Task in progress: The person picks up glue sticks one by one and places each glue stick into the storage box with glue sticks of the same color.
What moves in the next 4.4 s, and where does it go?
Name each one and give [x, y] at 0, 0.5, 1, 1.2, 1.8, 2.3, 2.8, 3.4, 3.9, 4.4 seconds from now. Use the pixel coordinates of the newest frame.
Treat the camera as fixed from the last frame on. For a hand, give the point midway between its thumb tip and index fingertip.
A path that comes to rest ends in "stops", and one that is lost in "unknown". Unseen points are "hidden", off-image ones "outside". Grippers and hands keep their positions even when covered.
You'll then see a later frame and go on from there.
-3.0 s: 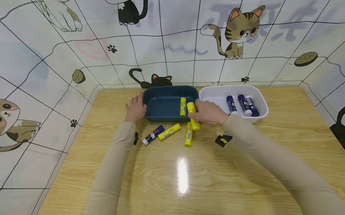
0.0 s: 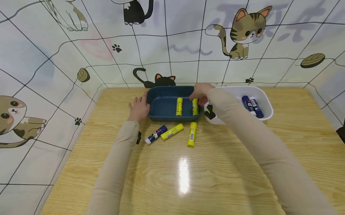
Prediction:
yellow glue stick: [192, 134] [192, 134] [192, 134] [192, 134] [191, 135] [194, 136] [194, 136] [189, 126] [188, 113] [185, 104]
right hand: [195, 97] [197, 105] [196, 121] [197, 129] [195, 136] [194, 136] [193, 135] [189, 124] [190, 113] [187, 106]

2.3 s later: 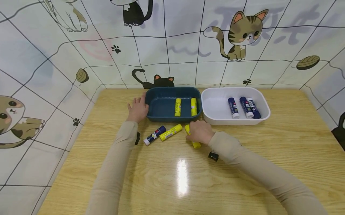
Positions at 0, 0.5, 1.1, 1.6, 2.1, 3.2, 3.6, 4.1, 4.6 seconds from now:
yellow glue stick: [192, 136] [192, 136] [188, 125] [187, 113] [185, 104] [182, 106] [188, 105] stops
right hand: [192, 136] [191, 135] [188, 124] [188, 114] [186, 106] [183, 102] [184, 101] [183, 99] [178, 109]

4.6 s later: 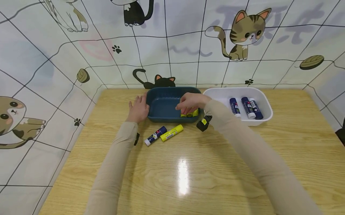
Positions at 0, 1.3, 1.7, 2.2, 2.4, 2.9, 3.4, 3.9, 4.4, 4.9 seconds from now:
yellow glue stick: [171, 133] [169, 134] [171, 134] [171, 137] [173, 140] [177, 134] [174, 104] [172, 97] [177, 102] hidden
right hand: [179, 110] [168, 140] [171, 138] [170, 136] [172, 139] [175, 141] [169, 116] [170, 109] [178, 113] [180, 114]

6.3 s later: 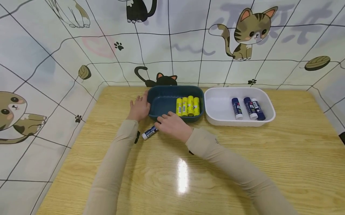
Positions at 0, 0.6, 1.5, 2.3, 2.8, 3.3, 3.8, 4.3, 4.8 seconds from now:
dark blue glue stick: [151, 131] [150, 133] [148, 135] [160, 143] [172, 147] [195, 148] [219, 128] [232, 104] hidden
right hand: [161, 126] [159, 128] [152, 132] [162, 139] [175, 142] [197, 144] [222, 129] [236, 111] unknown

